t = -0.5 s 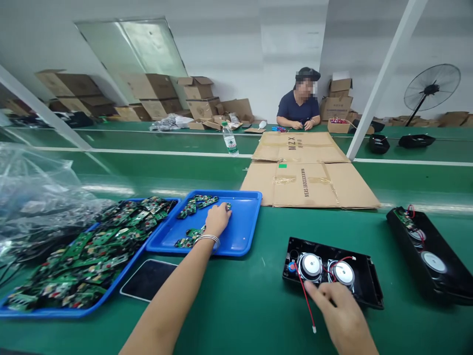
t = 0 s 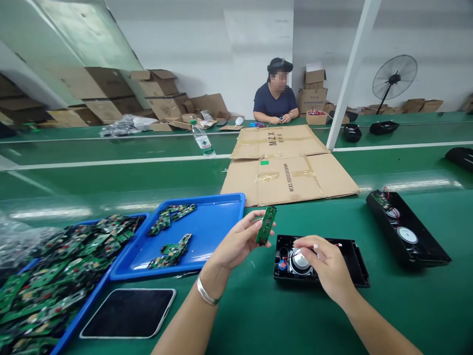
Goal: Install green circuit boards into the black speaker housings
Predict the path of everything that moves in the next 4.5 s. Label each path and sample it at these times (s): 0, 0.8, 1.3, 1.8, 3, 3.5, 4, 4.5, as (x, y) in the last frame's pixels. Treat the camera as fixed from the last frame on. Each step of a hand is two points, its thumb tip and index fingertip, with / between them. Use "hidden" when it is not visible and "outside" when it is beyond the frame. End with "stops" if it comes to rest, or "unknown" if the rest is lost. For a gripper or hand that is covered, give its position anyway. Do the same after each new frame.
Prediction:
green circuit board: (266, 225) (285, 247) (294, 255) (292, 262) (291, 255) (294, 265) (292, 283) (300, 249)
left hand: (266, 222)/(268, 215) (288, 249)/(290, 241) (294, 261)/(304, 259) (298, 272)/(299, 261) (295, 264)/(296, 245) (290, 270)/(300, 263) (303, 275)/(306, 262) (305, 253)/(304, 238)
right hand: (302, 251)/(296, 247) (301, 261)/(297, 268) (302, 264)/(296, 268) (301, 266)/(294, 267) (312, 250)/(304, 244) (305, 269)/(303, 273) (334, 263)/(324, 264) (319, 253)/(315, 250)

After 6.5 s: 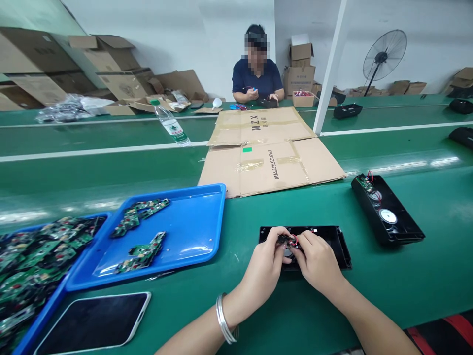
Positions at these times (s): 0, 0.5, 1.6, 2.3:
left hand: (287, 243)/(292, 237) (283, 239)/(281, 231) (287, 246)/(292, 239) (288, 244)/(291, 237)
right hand: (295, 245)/(294, 248) (307, 240)/(303, 238) (300, 245)/(298, 248) (296, 248)/(295, 236)

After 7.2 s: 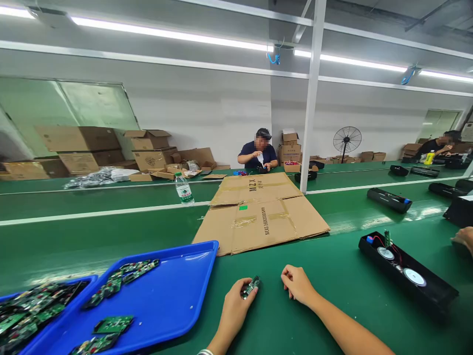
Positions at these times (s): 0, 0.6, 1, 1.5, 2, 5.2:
green circuit board: (251, 287) (252, 277) (254, 279) (258, 286) (258, 286) (252, 270)
left hand: (256, 286)/(254, 282) (252, 274)/(257, 277) (254, 276)/(259, 277) (263, 283)/(266, 283) (262, 283)/(266, 284) (254, 265)/(256, 256)
right hand: (282, 275)/(283, 280) (283, 276)/(282, 283) (282, 278)/(282, 284) (282, 278)/(282, 285) (283, 279)/(282, 285) (270, 267)/(273, 258)

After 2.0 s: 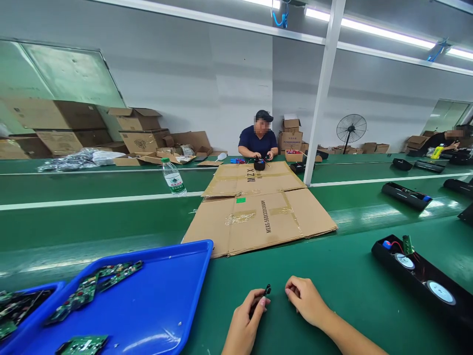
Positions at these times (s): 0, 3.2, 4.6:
left hand: (265, 298)/(269, 295) (258, 292)/(259, 271) (253, 299)/(256, 284)
right hand: (289, 290)/(287, 296) (281, 296)/(284, 279) (269, 303)/(274, 328)

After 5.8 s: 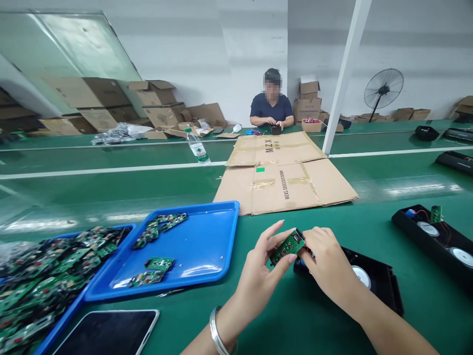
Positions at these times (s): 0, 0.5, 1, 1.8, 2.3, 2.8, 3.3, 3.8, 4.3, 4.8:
green circuit board: (287, 248) (273, 250) (327, 281) (320, 254) (326, 260) (332, 260) (332, 263) (321, 253) (320, 256) (323, 257)
left hand: (293, 254)/(284, 222) (279, 237)/(273, 220) (335, 270)/(324, 239) (322, 255)/(317, 247) (326, 263)/(325, 252) (328, 264)/(334, 251) (330, 264)/(342, 259) (324, 255)/(323, 242) (324, 261)/(320, 245) (328, 259)/(320, 245)
right hand: (301, 242)/(298, 254) (355, 241)/(347, 241) (355, 276)/(349, 288) (342, 266)/(335, 267) (340, 265)/(342, 282) (337, 267)/(337, 280) (335, 268)/(333, 269) (332, 267)/(329, 257) (338, 267)/(334, 272) (339, 266)/(336, 273)

